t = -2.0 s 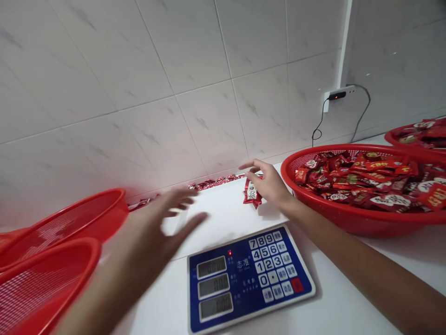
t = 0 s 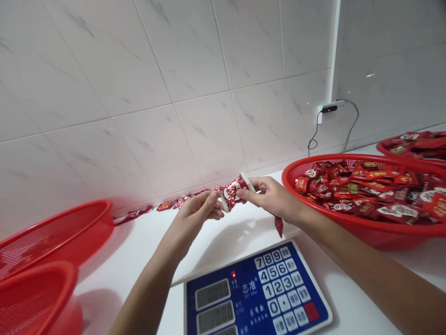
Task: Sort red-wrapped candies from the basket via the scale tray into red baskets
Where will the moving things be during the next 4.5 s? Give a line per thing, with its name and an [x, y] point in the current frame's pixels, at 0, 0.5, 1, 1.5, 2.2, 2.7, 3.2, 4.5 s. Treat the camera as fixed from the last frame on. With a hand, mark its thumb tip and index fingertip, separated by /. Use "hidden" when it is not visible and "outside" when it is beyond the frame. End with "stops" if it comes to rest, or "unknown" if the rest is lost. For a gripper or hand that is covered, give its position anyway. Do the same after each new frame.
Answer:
dark red candy with white ends: [236, 192] [236, 212] stops
red candy with long white label: [279, 225] [284, 211] [261, 211] [230, 215] [234, 229] stops
small dark red candy with gold label: hidden hidden hidden hidden hidden [245, 194] [227, 209] [215, 196]
left hand: [226, 193]/[229, 204] [209, 207]/[222, 210] [272, 222]/[262, 230] [224, 214]/[224, 220] [223, 216]/[221, 213] [231, 203]/[230, 200] [225, 210]/[226, 217] [215, 199]/[210, 217]
right hand: [231, 194]/[230, 198] [250, 172]/[250, 171] [257, 155]/[243, 163] [287, 143]/[281, 141] [323, 192]/[324, 190] [239, 193]/[248, 201] [228, 209]/[232, 212] [235, 204]/[234, 207]

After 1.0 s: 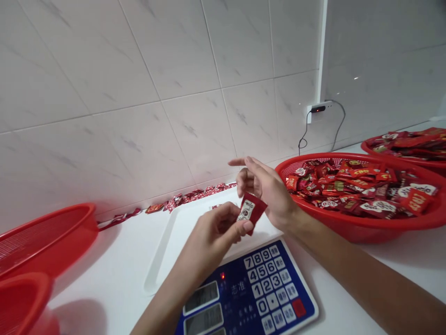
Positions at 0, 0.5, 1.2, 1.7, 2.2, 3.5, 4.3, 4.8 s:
red candy with long white label: [250, 212] [220, 217] [223, 231] stops
small dark red candy with gold label: hidden hidden hidden [232, 195] [215, 210] [203, 197] [199, 238] [199, 238]
left hand: [260, 223]/[251, 231] [214, 215]/[213, 222] [211, 218]/[210, 215] [218, 205]/[218, 202] [214, 212]/[214, 219] [203, 201]/[198, 219] [219, 203]/[211, 209] [218, 204]/[209, 210]
right hand: [244, 156]/[231, 164] [275, 143]/[270, 141] [312, 191]/[312, 189] [226, 195]/[237, 202] [216, 211]/[221, 213] [224, 205]/[223, 208] [212, 210]/[220, 208] [213, 208]/[221, 212]

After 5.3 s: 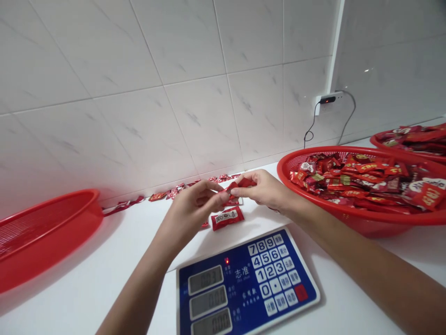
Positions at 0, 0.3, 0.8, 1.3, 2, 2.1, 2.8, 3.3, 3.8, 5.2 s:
small red and white candy: [234, 187] [231, 187] [242, 190] [241, 184] [248, 186] [249, 187] [256, 189] [252, 213] stops
red candy with white numerals: hidden hidden hidden [225, 193] [226, 191] [227, 191] [247, 176] [226, 181] [229, 187] hidden
left hand: [226, 193]/[223, 195] [225, 196]/[220, 197] [241, 201]/[236, 198] [233, 193]/[225, 206] [218, 200]/[221, 188] [221, 212]/[220, 194] [204, 198]/[202, 210] [234, 187]/[233, 196] [227, 188]/[223, 204] [221, 209]/[214, 225]
right hand: [227, 193]/[230, 192] [225, 186]/[228, 191] [234, 164]/[235, 175] [220, 195]/[225, 196] [226, 192]/[242, 199] [228, 195]/[240, 198] [245, 182]/[232, 176] [226, 182]/[215, 178] [223, 186]/[232, 187] unknown

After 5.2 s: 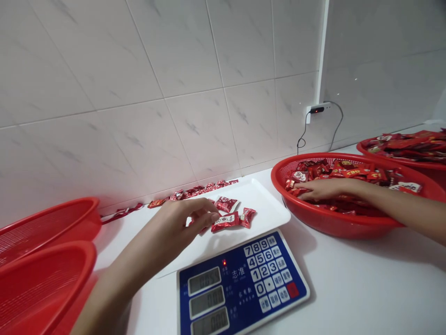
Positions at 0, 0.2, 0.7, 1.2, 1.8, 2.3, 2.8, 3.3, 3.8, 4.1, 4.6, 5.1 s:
dark red candy with white patch: hidden hidden hidden hidden [217, 199] [221, 196] [224, 197] [223, 199] [216, 195] [220, 195] [220, 195] [207, 209]
small orange-red candy packet: hidden hidden hidden hidden hidden [237, 202] [239, 205] [238, 208] [244, 204] [244, 210] [239, 210] [235, 209]
large bright red candy packet: hidden hidden hidden [305, 181] [232, 187] [240, 182] [242, 185] [241, 189] [248, 182] [244, 189] stops
left hand: [218, 214]/[212, 229] [219, 214]/[211, 229] [216, 214]/[211, 225] [218, 214]/[214, 225] [226, 201]/[216, 204] [222, 203]/[217, 189] [228, 199]/[215, 189] [230, 202]/[215, 196] [218, 197]/[204, 190] [223, 200]/[210, 192] [226, 197]/[220, 202] [213, 193]/[207, 186]

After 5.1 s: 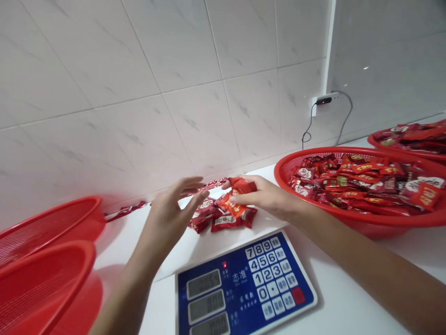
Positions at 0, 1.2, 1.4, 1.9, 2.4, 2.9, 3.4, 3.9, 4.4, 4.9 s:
red candy with long white label: [225, 222] [225, 222] [225, 222] [238, 206] [181, 186] [202, 225] hidden hidden hidden hidden
small orange-red candy packet: [235, 208] [251, 171] [253, 171] [248, 180] [247, 181] [242, 189] [240, 202] [231, 221] [223, 212] [220, 217]
small orange-red candy packet: [225, 201] [244, 165] [245, 166] [239, 173] [239, 175] [234, 182] [236, 180] [238, 179] [238, 191] [225, 188]
large bright red candy packet: [242, 187] [269, 156] [270, 156] [262, 161] [262, 163] [256, 169] [249, 184] [255, 171] [251, 176] [248, 180]
left hand: [212, 191]/[206, 183] [217, 202]/[209, 175] [240, 225]/[238, 193] [246, 206]/[243, 208] [199, 179]/[195, 184] [211, 225]/[210, 229] unknown
right hand: [228, 200]/[224, 189] [247, 164]/[247, 150] [247, 164]/[247, 150] [241, 172]/[240, 156] [241, 174]/[242, 161] [236, 181]/[239, 169] [234, 197]/[233, 184] [236, 181]/[235, 167] [235, 188]/[234, 176] [223, 190]/[226, 186]

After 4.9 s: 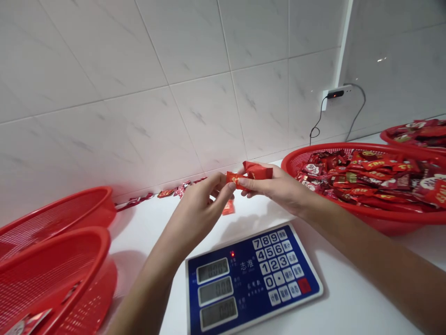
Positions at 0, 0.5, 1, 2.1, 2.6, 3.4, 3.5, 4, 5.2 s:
small orange-red candy packet: [235, 180] [231, 183] [230, 183] [230, 194] hidden hidden hidden [228, 206] [228, 206]
large bright red candy packet: [258, 172] [257, 174] [259, 174] [260, 173] [247, 184] [241, 180] [242, 182] [233, 175] [237, 186]
left hand: [239, 183]/[233, 198] [247, 184]/[240, 204] [245, 180]/[239, 197] [230, 189]/[225, 206] [247, 185]/[241, 203] [245, 180]/[239, 205] [243, 180]/[236, 204] [230, 182]/[231, 196] [239, 186]/[237, 192]
right hand: [234, 181]/[236, 178] [231, 191]/[241, 181] [235, 180]/[245, 191] [247, 163]/[249, 177] [241, 169]/[243, 187] [239, 177]/[239, 189] [238, 172]/[247, 189] [246, 156]/[248, 193] [235, 192]/[242, 191]

